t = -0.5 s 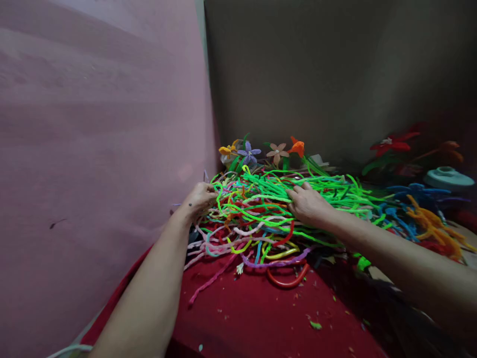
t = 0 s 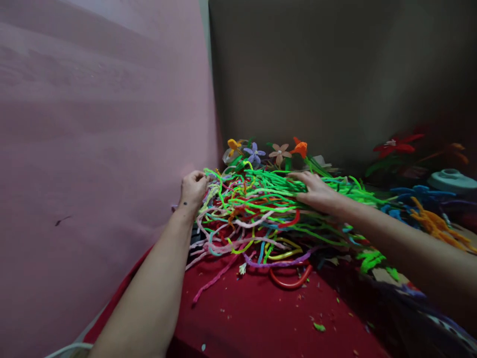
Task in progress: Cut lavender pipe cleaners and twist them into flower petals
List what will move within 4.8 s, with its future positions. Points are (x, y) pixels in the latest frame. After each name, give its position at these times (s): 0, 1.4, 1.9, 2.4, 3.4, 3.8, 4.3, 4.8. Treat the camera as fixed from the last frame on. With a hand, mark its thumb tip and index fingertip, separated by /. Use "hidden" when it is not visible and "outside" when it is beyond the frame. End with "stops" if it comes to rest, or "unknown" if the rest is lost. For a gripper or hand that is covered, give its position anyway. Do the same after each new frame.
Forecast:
lavender pipe cleaner: hidden hidden hidden hidden (224, 163) (256, 108) (310, 170) (386, 225)
left hand: (210, 174)/(208, 172) (233, 188)/(229, 182) (231, 191)/(227, 184) (231, 190)/(228, 184) (230, 192)/(226, 186) (229, 193)/(224, 189) (264, 166)/(267, 164) (341, 243)/(331, 255)
right hand: (298, 195)/(289, 177) (230, 190)/(222, 182) (226, 183)/(210, 172) (221, 162)/(206, 142) (225, 166)/(224, 172) (256, 102)/(249, 107) (317, 161)/(313, 166) (402, 203)/(409, 206)

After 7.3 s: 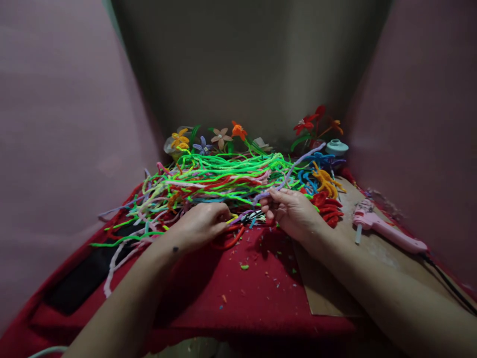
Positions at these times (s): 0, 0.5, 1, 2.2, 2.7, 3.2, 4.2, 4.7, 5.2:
lavender pipe cleaner: (286, 179) (286, 174) (305, 183) (297, 195) (311, 192) (322, 215) (277, 243) (276, 220) (264, 211)
scissors with red and yellow handles: (238, 223) (234, 226) (224, 222) (199, 195) (218, 157) (232, 173) (236, 173) (245, 192) (248, 200)
left hand: (231, 223)/(230, 227) (220, 228)/(221, 234) (214, 229)/(218, 228) (207, 203)/(205, 187) (250, 181)/(241, 163) (268, 187)/(259, 173) (269, 192)/(264, 179) (253, 201)/(253, 202) (246, 206)/(247, 193)
right hand: (267, 190)/(267, 196) (265, 195)/(265, 198) (273, 188)/(273, 188) (259, 200)/(267, 202) (272, 188)/(272, 191) (269, 193)/(269, 195) (264, 207)/(264, 207) (275, 188)/(274, 187) (275, 188)/(280, 185)

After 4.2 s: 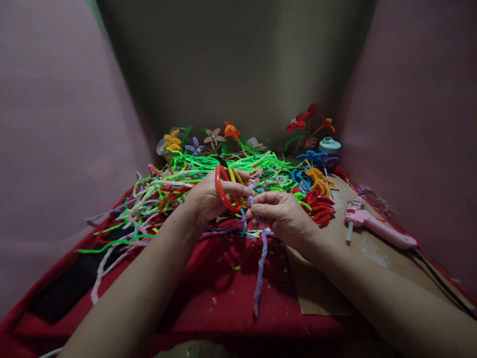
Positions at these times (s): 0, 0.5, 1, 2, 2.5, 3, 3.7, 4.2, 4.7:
lavender pipe cleaner: (265, 244) (265, 220) (253, 212) (263, 187) (269, 182) (267, 183) (263, 186) stops
scissors with red and yellow handles: (224, 174) (235, 192) (240, 201) (242, 203) (248, 207) (247, 209) (246, 206) stops
left hand: (256, 193)/(252, 180) (243, 202)/(243, 203) (236, 207)/(238, 194) (253, 212)/(250, 213) (233, 217)/(245, 198) (232, 217)/(243, 207) (230, 213)/(236, 207) (231, 212)/(237, 207) (232, 213)/(235, 211)
right hand: (251, 207)/(252, 207) (263, 188)/(262, 187) (264, 188)/(269, 185) (259, 190)/(263, 190) (262, 191)/(267, 190) (263, 194)/(266, 191) (274, 182)/(268, 186) (272, 184)/(267, 191) (272, 187)/(266, 193)

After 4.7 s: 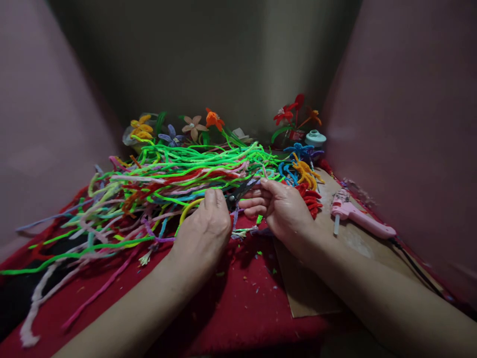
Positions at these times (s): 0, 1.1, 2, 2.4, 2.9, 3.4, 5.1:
lavender pipe cleaner: (249, 185) (236, 209) (237, 236) (231, 235) (227, 236) (220, 243) (249, 236)
scissors with red and yellow handles: (230, 202) (208, 189) (215, 196) (216, 194) (213, 194) (208, 193) (233, 210)
left hand: (214, 212)/(218, 210) (236, 201)/(230, 190) (247, 213)/(237, 191) (247, 209)/(233, 193) (245, 209)/(230, 193) (233, 213)/(230, 194) (223, 227)/(228, 223)
right hand: (260, 182)/(253, 188) (253, 182)/(246, 189) (241, 200)/(244, 188) (247, 190)/(243, 188) (248, 185)/(245, 186) (248, 186)/(246, 188) (254, 180)/(256, 185)

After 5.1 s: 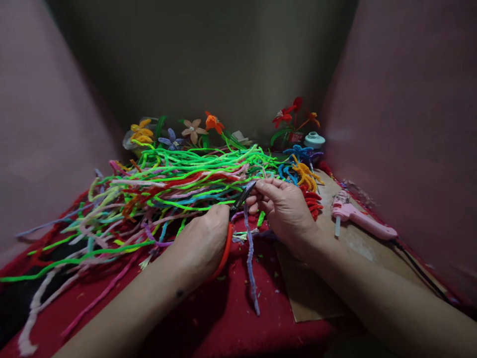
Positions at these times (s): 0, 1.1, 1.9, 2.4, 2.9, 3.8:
lavender pipe cleaner: (250, 239) (249, 243) (246, 245) (246, 245) (251, 246) (267, 261)
scissors with red and yellow handles: (233, 213) (234, 213) (235, 215) (237, 214) (231, 217) (204, 195)
left hand: (224, 230)/(229, 226) (226, 238)/(230, 226) (232, 237)/(232, 225) (229, 233)/(230, 226) (239, 231)/(236, 232) (245, 217)/(228, 190)
right hand: (254, 183)/(257, 188) (254, 185)/(257, 188) (252, 189)/(255, 192) (252, 189)/(255, 193) (254, 188)/(253, 192) (236, 206)/(241, 207)

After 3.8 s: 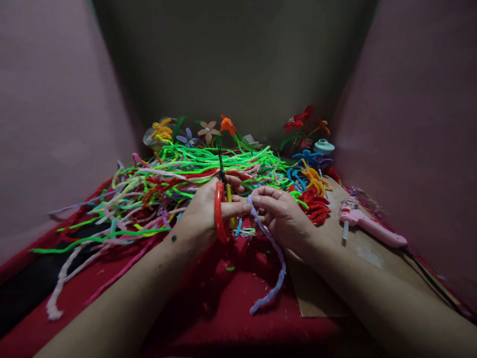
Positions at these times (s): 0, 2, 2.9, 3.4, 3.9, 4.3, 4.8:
lavender pipe cleaner: (278, 251) (272, 219) (279, 215) (279, 217) (279, 219) (276, 221) (274, 219)
scissors with red and yellow handles: (222, 186) (216, 179) (233, 198) (233, 201) (226, 191) stops
left hand: (259, 208)/(243, 184) (233, 191)/(229, 183) (216, 209)/(225, 209) (217, 213)/(227, 212) (244, 200)/(238, 196) (250, 197)/(244, 195) (251, 199)/(245, 196)
right hand: (250, 199)/(254, 201) (254, 195)/(258, 198) (264, 190)/(267, 192) (262, 191)/(264, 190) (263, 187)/(265, 189) (255, 195)/(257, 196) (253, 196)/(254, 200)

